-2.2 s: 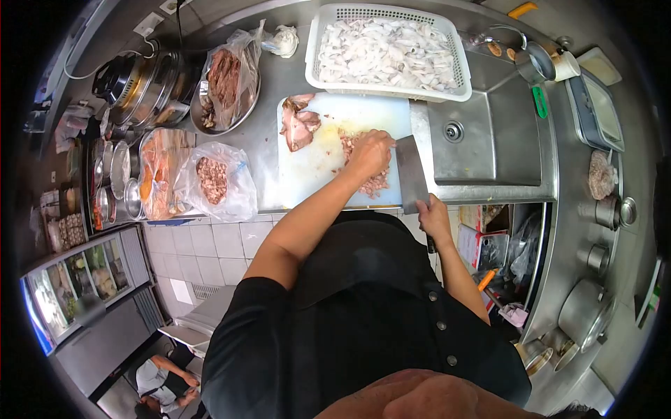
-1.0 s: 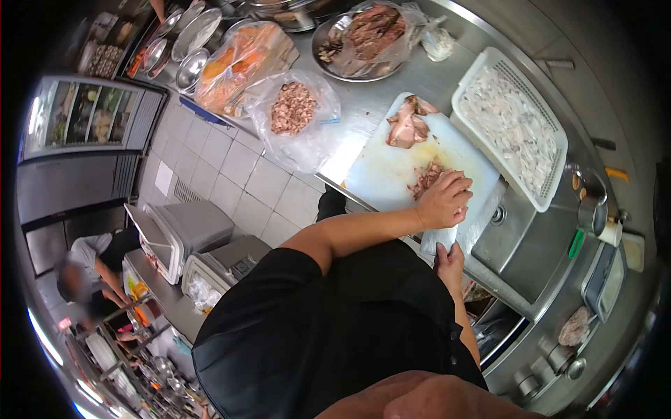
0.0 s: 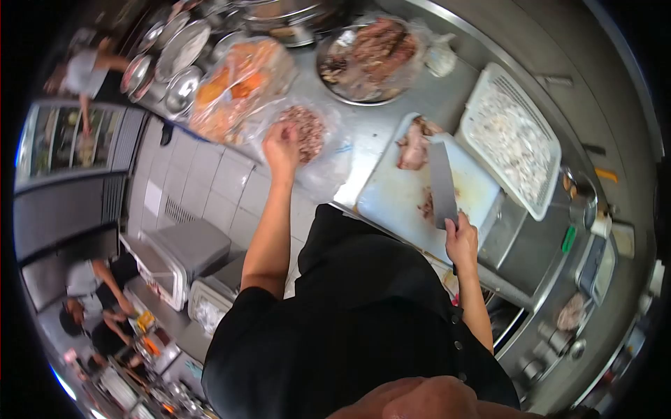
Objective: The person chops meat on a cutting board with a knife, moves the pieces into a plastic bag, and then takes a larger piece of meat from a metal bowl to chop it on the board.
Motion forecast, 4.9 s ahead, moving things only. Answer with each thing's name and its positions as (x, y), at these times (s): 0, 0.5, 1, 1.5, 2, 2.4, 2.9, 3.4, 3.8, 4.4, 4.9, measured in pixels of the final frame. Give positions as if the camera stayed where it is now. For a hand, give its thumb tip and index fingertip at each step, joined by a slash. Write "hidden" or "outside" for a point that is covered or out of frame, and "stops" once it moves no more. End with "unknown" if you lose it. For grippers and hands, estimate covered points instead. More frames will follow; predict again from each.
steel cleaver: (442, 186) (463, 220) (454, 235) (399, 194) (459, 210) (457, 210) (457, 211) (461, 212) (460, 221) (452, 205) (448, 196)
small heap of diced meat: (428, 205) (448, 199) (454, 222) (389, 172) hidden hidden hidden hidden hidden hidden hidden
slab of cooked pink meat: (411, 152) (411, 152) (411, 152) (411, 152) (411, 152) (418, 148) (423, 149) (432, 207) (433, 206) (437, 213) (435, 212)
left hand: (293, 125)/(292, 123) (446, 204)/(445, 171) (459, 230)/(464, 205) (380, 143)/(379, 130) (367, 130)/(366, 128) (421, 166)/(430, 147) (428, 166)/(437, 150) (443, 203)/(454, 197) (421, 212)/(434, 206) (432, 216)/(437, 212) (432, 216)/(436, 210)
right hand: (447, 218)/(451, 218) (460, 247)/(463, 247) (445, 253)/(443, 256) (407, 213)/(415, 211) (453, 239)/(457, 241) (452, 240)/(453, 243) (451, 240)/(453, 242) (454, 240)/(457, 242) (454, 245)/(454, 251) (451, 238)/(453, 240) (444, 229)/(447, 231)

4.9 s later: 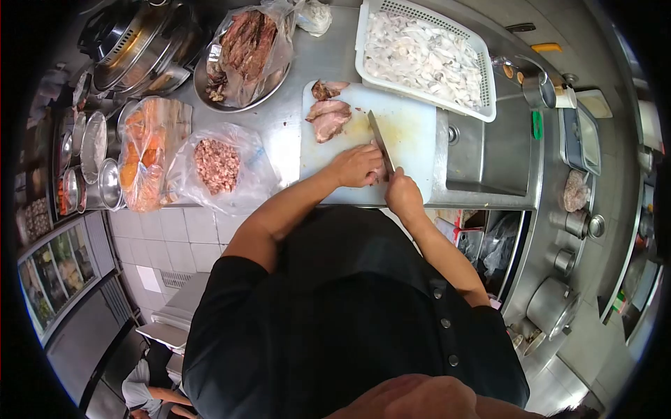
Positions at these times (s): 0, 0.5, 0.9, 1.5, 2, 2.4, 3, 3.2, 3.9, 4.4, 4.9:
steel cleaver: (381, 144) (378, 135) (378, 142) (374, 133) (377, 148) (379, 154) (374, 143) (379, 134) (391, 159) (374, 140) (371, 133)
slab of cooked pink meat: (377, 164) (377, 166) (379, 161) (376, 157) (378, 155) (375, 153) (377, 151) (382, 152) stops
slab of cooked pink meat: (330, 126) (330, 126) (330, 126) (330, 126) (330, 126) (330, 126) (330, 126) (330, 125) (368, 164) stops
left hand: (374, 171)/(375, 164) (369, 172)/(373, 166) (370, 172)/(372, 167) (369, 172)/(370, 169) (370, 166)/(372, 165) (364, 161)/(364, 159) (365, 163)/(364, 162) (352, 149)/(355, 147) (361, 164)/(364, 156) (364, 170)/(365, 165) (357, 166)/(359, 162)
right hand: (393, 177)/(398, 178) (388, 169)/(393, 170) (387, 175)/(392, 175) (385, 164)/(389, 158) (385, 181)/(390, 182) (387, 179)/(394, 182) (380, 169)/(386, 171) (387, 159)/(393, 160) (400, 189)/(405, 191) (385, 170)/(389, 168) (382, 158)/(388, 160)

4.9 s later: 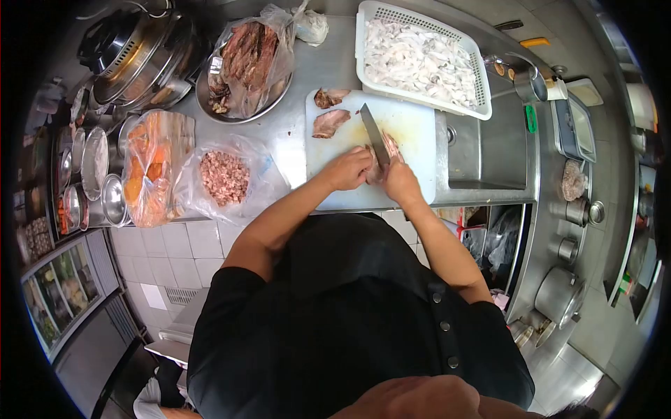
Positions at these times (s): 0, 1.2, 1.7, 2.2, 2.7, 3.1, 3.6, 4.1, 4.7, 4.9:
steel cleaver: (375, 137) (377, 145) (379, 154) (375, 150) (370, 141) (366, 133) (378, 164) (378, 153) (374, 159) (367, 144)
slab of cooked pink meat: (330, 124) (330, 124) (330, 124) (330, 124) (330, 124) (330, 124) (338, 137) (369, 175) stops
left hand: (364, 171)/(366, 167) (371, 170)/(370, 167) (370, 169)/(368, 167) (370, 169)/(368, 167) (367, 168)/(366, 166) (366, 166)/(366, 165) (340, 135)/(338, 121) (357, 179)/(362, 172) (355, 178)/(357, 170) (354, 178)/(356, 171)
right hand: (388, 161)/(393, 163) (391, 166)/(396, 169) (390, 175)/(395, 176) (384, 177)/(389, 179) (378, 167)/(383, 169) (376, 157)/(382, 154) (388, 185)/(394, 187) (393, 176)/(398, 176) (385, 183)/(390, 186) (378, 170)/(384, 172)

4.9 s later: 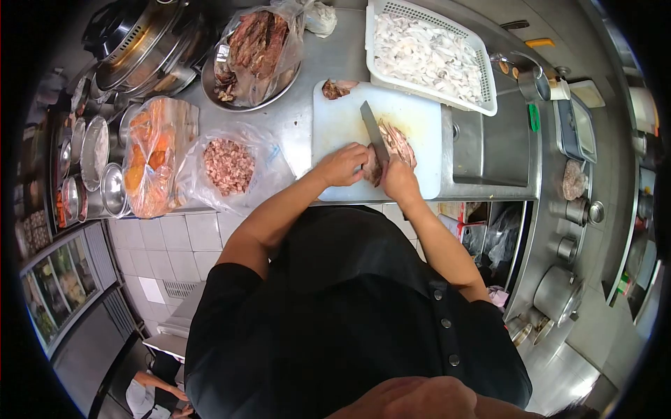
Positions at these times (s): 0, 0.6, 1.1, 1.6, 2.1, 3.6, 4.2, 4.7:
steel cleaver: (375, 135) (378, 149) (375, 148) (371, 140) (374, 152) (426, 160) (437, 165) (436, 161)
bunch of meat strips: (399, 147) (399, 147) (399, 147) (399, 147) (399, 147) (392, 152) (389, 151) (369, 154)
left hand: (361, 169)/(364, 162) (361, 168)/(362, 161) (364, 170)/(364, 167) (362, 170)/(363, 165) (364, 169)/(362, 165) (378, 164)/(390, 152) (397, 175)/(423, 164) (402, 165)/(392, 140)
right hand: (386, 161)/(391, 164) (387, 174)/(394, 176) (390, 170)/(397, 169) (386, 164)/(393, 166) (384, 174)/(391, 175) (428, 183)/(431, 186) (439, 187)/(441, 192) (439, 185)/(443, 188)

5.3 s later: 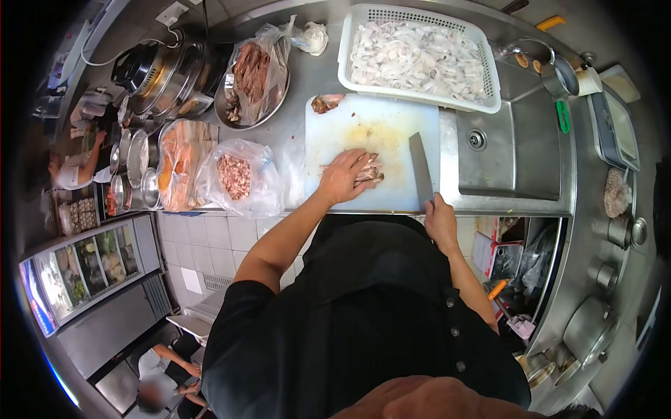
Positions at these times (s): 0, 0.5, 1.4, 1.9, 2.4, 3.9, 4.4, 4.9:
steel cleaver: (421, 171) (396, 164) (365, 139) (361, 135) (363, 135) (364, 154) (361, 146) (391, 142)
bunch of meat strips: (359, 170) (350, 168) (341, 168) (343, 166) (341, 166) (334, 168) stops
left hand: (370, 186)/(370, 155) (369, 175)/(367, 151) (360, 168)/(359, 163) (360, 169)/(360, 164) (359, 168)/(357, 164) (356, 168)/(352, 166) (355, 168)/(350, 166) (349, 159)/(350, 147)
right hand: (429, 198)/(433, 197) (407, 194)/(413, 195) (376, 166)/(384, 170) (375, 163)/(383, 165) (376, 162)/(384, 163) (373, 183)/(380, 186) (367, 173)/(374, 177) (400, 166)/(408, 172)

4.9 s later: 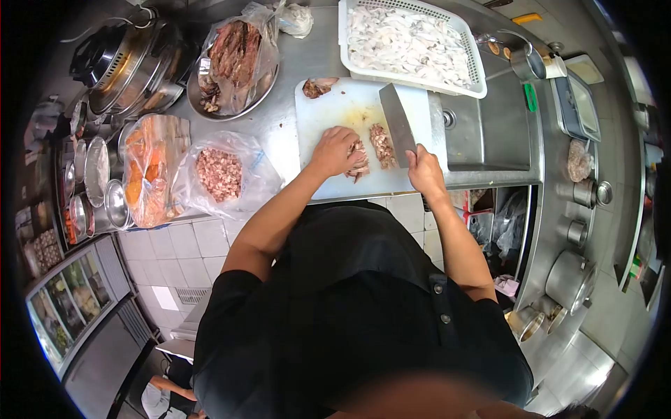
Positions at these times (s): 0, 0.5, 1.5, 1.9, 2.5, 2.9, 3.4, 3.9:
steel cleaver: (397, 126) (380, 129) (350, 127) (354, 134) (366, 135) (379, 141) (350, 134) (342, 127)
left hand: (353, 144)/(355, 132) (360, 164)/(362, 143) (351, 152)/(349, 151) (351, 151)/(349, 151) (352, 166)/(347, 161) (343, 173)/(344, 150) (347, 157)/(347, 154) (343, 155)/(342, 154)
right hand: (408, 149)/(415, 154) (392, 155)/(399, 158) (365, 150)/(371, 150) (366, 159)/(373, 160) (378, 156)/(386, 158) (389, 165)/(395, 168) (364, 158)/(371, 158) (356, 153)/(362, 154)

